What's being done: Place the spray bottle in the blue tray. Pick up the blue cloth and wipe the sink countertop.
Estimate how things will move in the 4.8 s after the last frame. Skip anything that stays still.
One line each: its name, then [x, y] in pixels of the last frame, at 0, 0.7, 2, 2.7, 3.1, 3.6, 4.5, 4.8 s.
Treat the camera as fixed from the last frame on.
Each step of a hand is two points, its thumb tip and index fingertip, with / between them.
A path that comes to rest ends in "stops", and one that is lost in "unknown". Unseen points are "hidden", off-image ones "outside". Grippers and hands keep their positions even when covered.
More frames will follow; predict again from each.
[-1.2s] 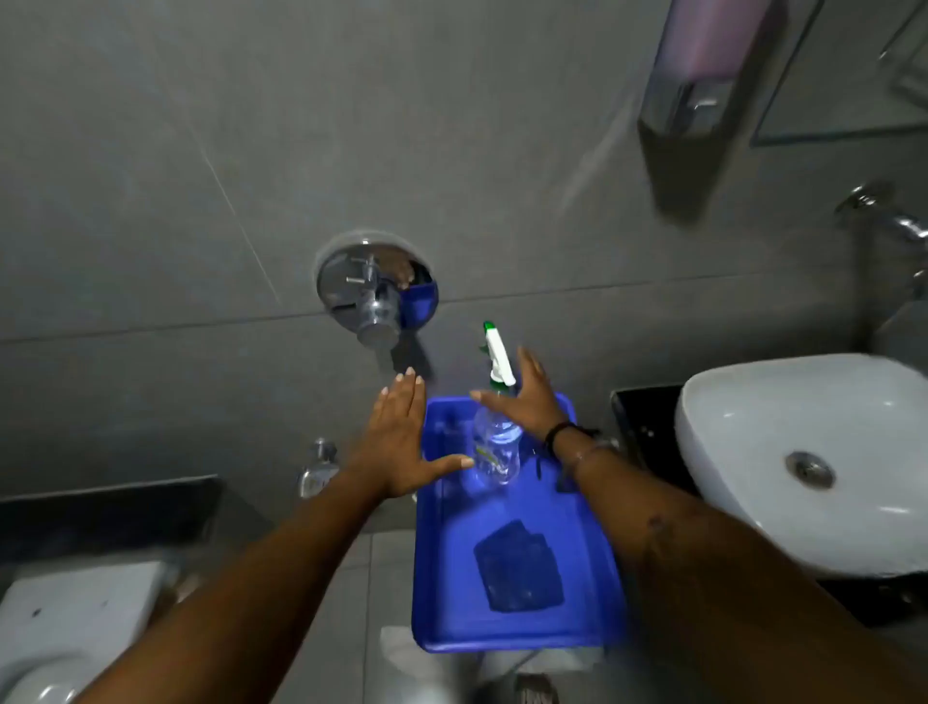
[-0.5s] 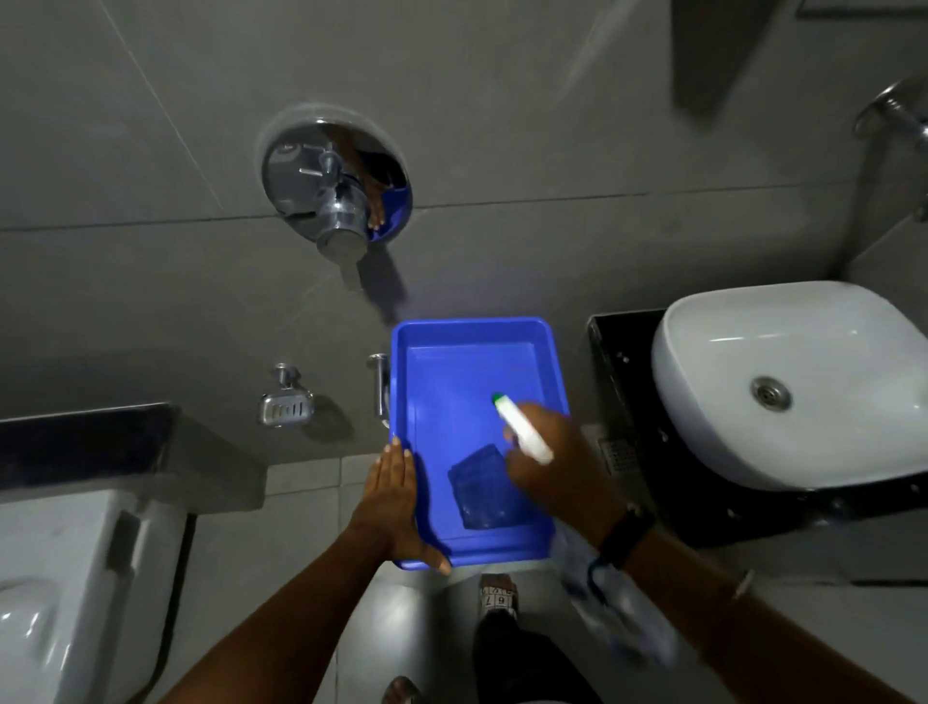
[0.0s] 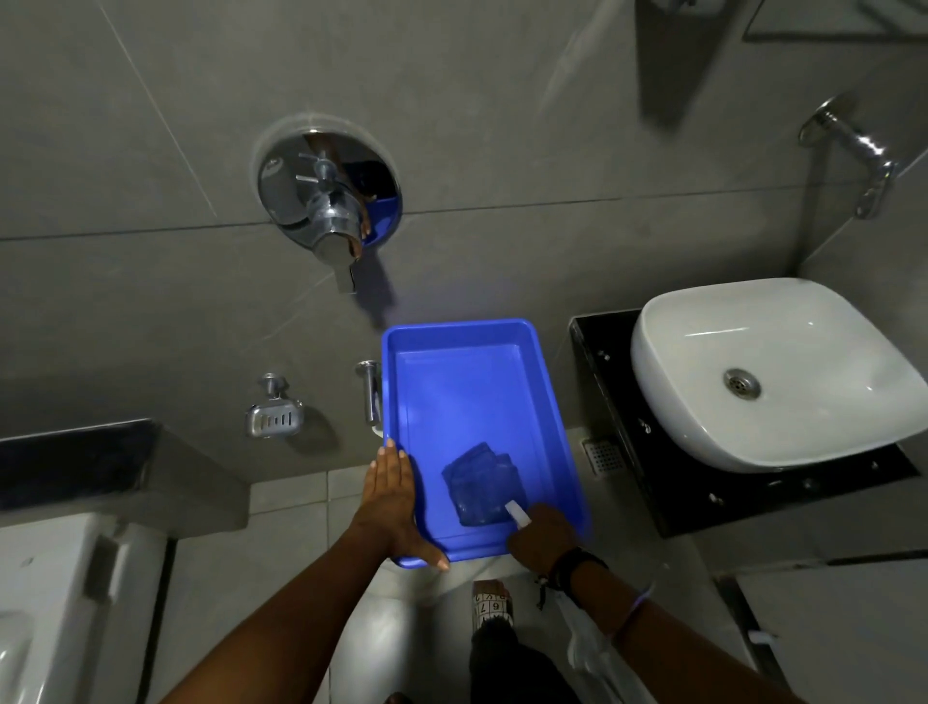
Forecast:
clear spray bottle with white and green trigger: [583, 636] [492, 381] [454, 355] stops
blue cloth: [483, 485] [483, 485] [540, 485] [715, 487] [719, 487] [725, 492] [613, 327] [633, 391]
left hand: [455, 564]/[400, 450] [458, 554]/[402, 445] [526, 475]/[534, 473] [777, 540]/[703, 475] [791, 538]/[699, 474] [790, 543]/[702, 477] [621, 387]/[607, 320] [649, 454]/[628, 375]
right hand: [513, 536]/[518, 527] [477, 298]/[474, 295] [549, 484]/[566, 487] [857, 447]/[858, 456] [782, 411]/[788, 395] [774, 408]/[778, 398] [772, 408]/[785, 401] [771, 407]/[784, 404]

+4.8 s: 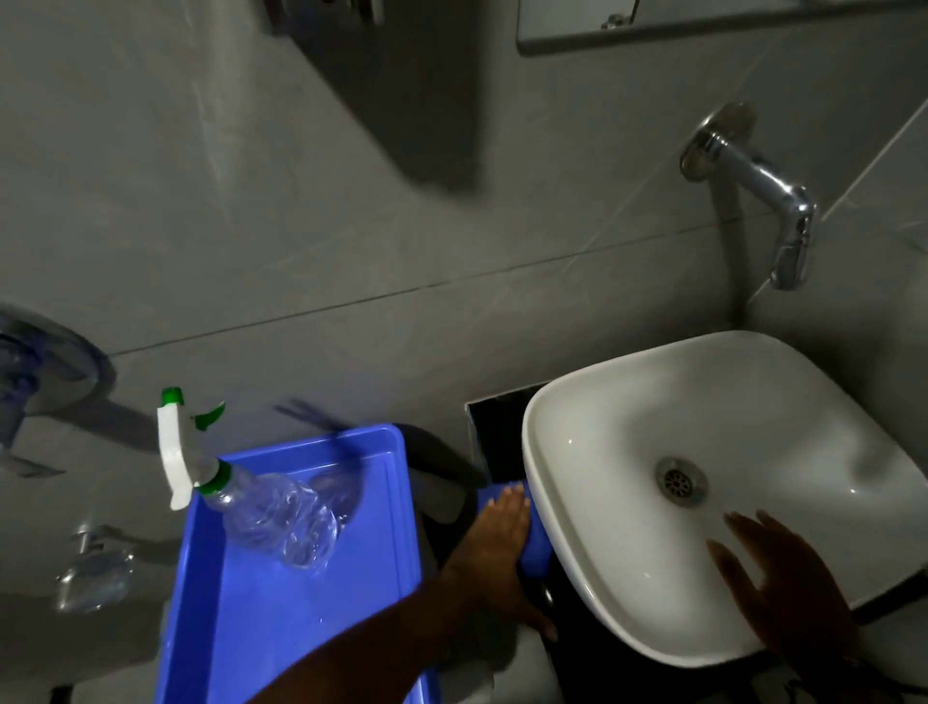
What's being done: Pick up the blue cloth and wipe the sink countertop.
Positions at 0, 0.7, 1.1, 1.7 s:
blue cloth: [522, 525] [639, 695] [743, 673] [893, 605]
left hand: [547, 622]/[523, 493] [607, 635]/[537, 574] [741, 567]/[628, 482] [705, 549]/[611, 479]
right hand: [708, 545]/[731, 524] outside outside/[706, 652] [785, 644]/[827, 586]

